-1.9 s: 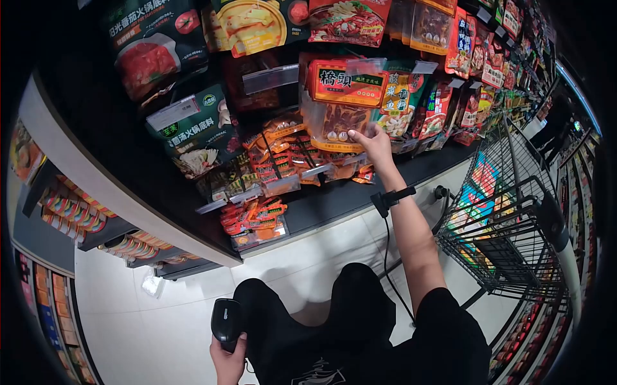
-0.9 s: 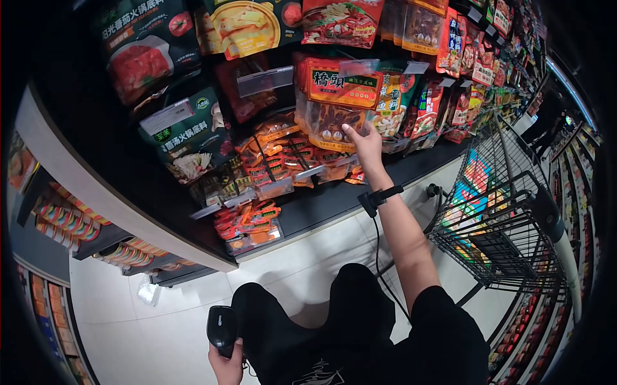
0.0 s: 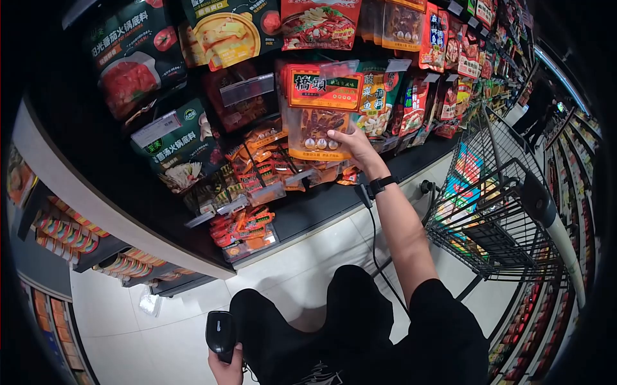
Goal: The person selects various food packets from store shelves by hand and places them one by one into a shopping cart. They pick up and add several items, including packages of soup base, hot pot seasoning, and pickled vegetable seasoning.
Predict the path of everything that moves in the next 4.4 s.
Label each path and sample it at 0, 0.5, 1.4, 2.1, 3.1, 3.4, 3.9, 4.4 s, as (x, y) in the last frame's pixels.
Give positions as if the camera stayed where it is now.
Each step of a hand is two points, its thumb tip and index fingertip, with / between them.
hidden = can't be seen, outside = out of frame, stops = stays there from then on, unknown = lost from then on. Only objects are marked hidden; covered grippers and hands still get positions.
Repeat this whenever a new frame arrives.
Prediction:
black barcode scanner: (221, 333) (222, 332) (184, 355) outside hidden hidden hidden hidden
large orange hot pot base packet: (322, 113) (333, 136) (317, 266) hidden (542, 184) (506, 220) (502, 213) (521, 201)
left hand: (238, 344)/(233, 342) (241, 346)/(237, 341) (201, 379)/(199, 379) unknown
right hand: (331, 132)/(330, 118) (347, 153)/(340, 137) (346, 292)/(328, 267) unknown

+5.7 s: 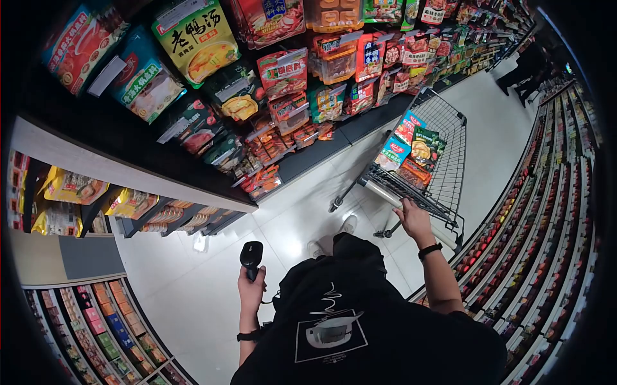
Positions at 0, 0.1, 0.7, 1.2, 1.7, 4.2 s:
black barcode scanner: (251, 256) (251, 255) (247, 260) (257, 235) (302, 197) (294, 221)
wire shopping cart: (422, 160) (422, 158) (434, 148) (448, 139) (457, 131) (412, 143)
left hand: (264, 267)/(259, 267) (264, 267)/(259, 267) (260, 271)/(255, 272) (271, 244)/(266, 244) (317, 206)/(310, 206) (304, 224)/(302, 226)
right hand: (395, 210)/(404, 203) (396, 206)/(405, 200) (418, 177)/(427, 168) (445, 176)/(450, 174) (460, 179)/(465, 175) (331, 154)/(336, 158)

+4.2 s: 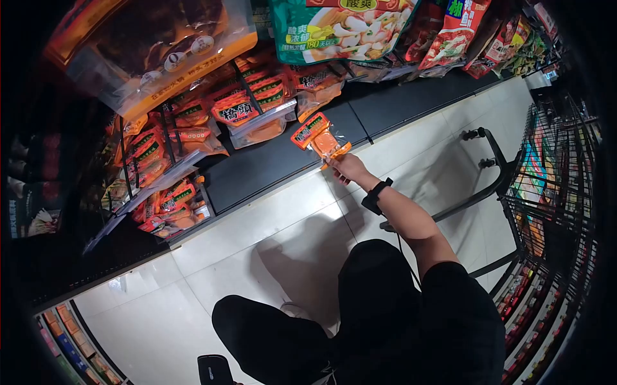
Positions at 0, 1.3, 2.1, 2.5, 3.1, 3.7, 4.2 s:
black barcode scanner: (215, 372) outside outside outside outside outside outside
small orange seasoning packets: (321, 141) (253, 187) (166, 199) (165, 219) (159, 204) (173, 200) (173, 200)
right hand: (328, 160)/(336, 169) (249, 192)/(258, 183) (168, 205)/(171, 192) (161, 229)/(164, 217) (148, 207)/(151, 195) (228, 242)/(228, 233) (198, 250)/(176, 233)

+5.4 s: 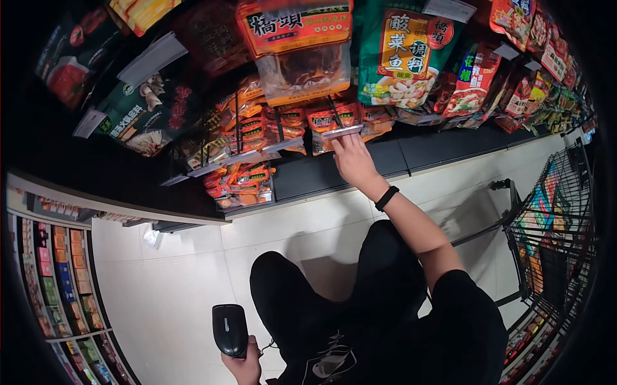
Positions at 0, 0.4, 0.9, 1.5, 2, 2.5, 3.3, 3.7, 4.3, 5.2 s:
black barcode scanner: (229, 329) (228, 331) (226, 332) (226, 327) (228, 332) (228, 331) (229, 370) (232, 368) (229, 350) (224, 337)
small orange seasoning packets: (246, 180) (246, 180) (246, 180) (246, 180) (246, 180) (246, 180) (234, 180) (230, 180) (249, 189) (344, 176)
left hand: (250, 337)/(245, 333) (248, 343)/(246, 339) (248, 342)/(244, 342) (245, 338)/(241, 335) (249, 342)/(245, 339) (249, 342)/(243, 338) (245, 372)/(241, 370) (247, 371)/(245, 369) (245, 356)/(242, 356) (243, 344)/(241, 342)
right hand: (339, 155)/(336, 140) (341, 155)/(334, 136) (340, 193)/(337, 181) (366, 233)/(371, 224) (358, 233)/(362, 223) (365, 230)/(372, 220) (222, 172)/(224, 176) (221, 169)/(220, 169) (266, 188)/(262, 188) (357, 173)/(365, 169)

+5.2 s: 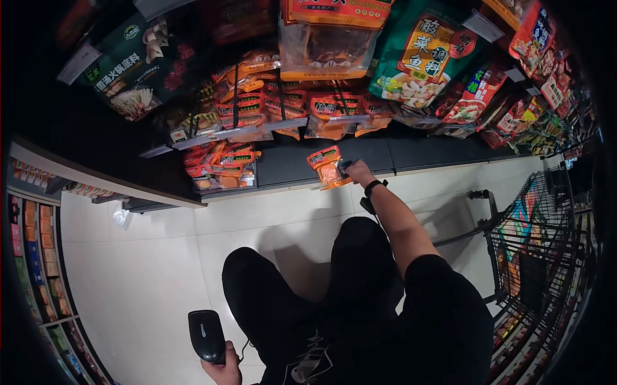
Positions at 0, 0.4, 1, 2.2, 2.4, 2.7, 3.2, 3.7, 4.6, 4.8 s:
black barcode scanner: (206, 335) (216, 340) (216, 327) (223, 320) (224, 322) (227, 322) (230, 320) (230, 321) (227, 305) (228, 306)
small orange seasoning packets: (330, 167) (324, 170) (342, 158) (339, 133) (338, 130) (339, 126) (336, 121) stops
left hand: (228, 343)/(225, 340) (238, 345)/(234, 345) (235, 338)/(225, 330) (244, 331)/(235, 324) (244, 333)/(235, 324) (247, 333)/(239, 324) (249, 330)/(244, 323) (250, 330)/(244, 323) (246, 318)/(238, 308) (248, 321)/(240, 312)
right hand: (344, 166)/(353, 163) (319, 168)/(337, 156) (345, 152)/(345, 146) (346, 125)/(344, 121) (345, 123)/(342, 119) (348, 114)/(353, 115) (347, 136)/(359, 135) (329, 139)/(340, 135) (370, 186)/(374, 177) (380, 143)/(388, 136)

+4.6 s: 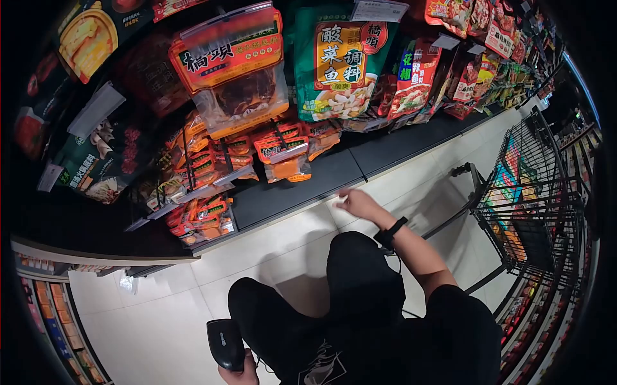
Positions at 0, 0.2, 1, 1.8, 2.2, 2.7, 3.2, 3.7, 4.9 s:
black barcode scanner: (226, 344) (227, 345) (232, 350) (231, 351) outside hidden hidden hidden hidden
small orange seasoning packets: (284, 154) (284, 154) (284, 166) (303, 213) (321, 213) outside hidden hidden (543, 218)
left hand: (245, 352)/(236, 345) (247, 354)/(239, 348) (249, 357)/(238, 353) (251, 357)/(245, 353) outside unknown
right hand: (335, 205)/(338, 194) (333, 161)/(341, 150) (281, 174)/(291, 156) (308, 225)/(303, 212) (327, 222)/(316, 217) outside unknown

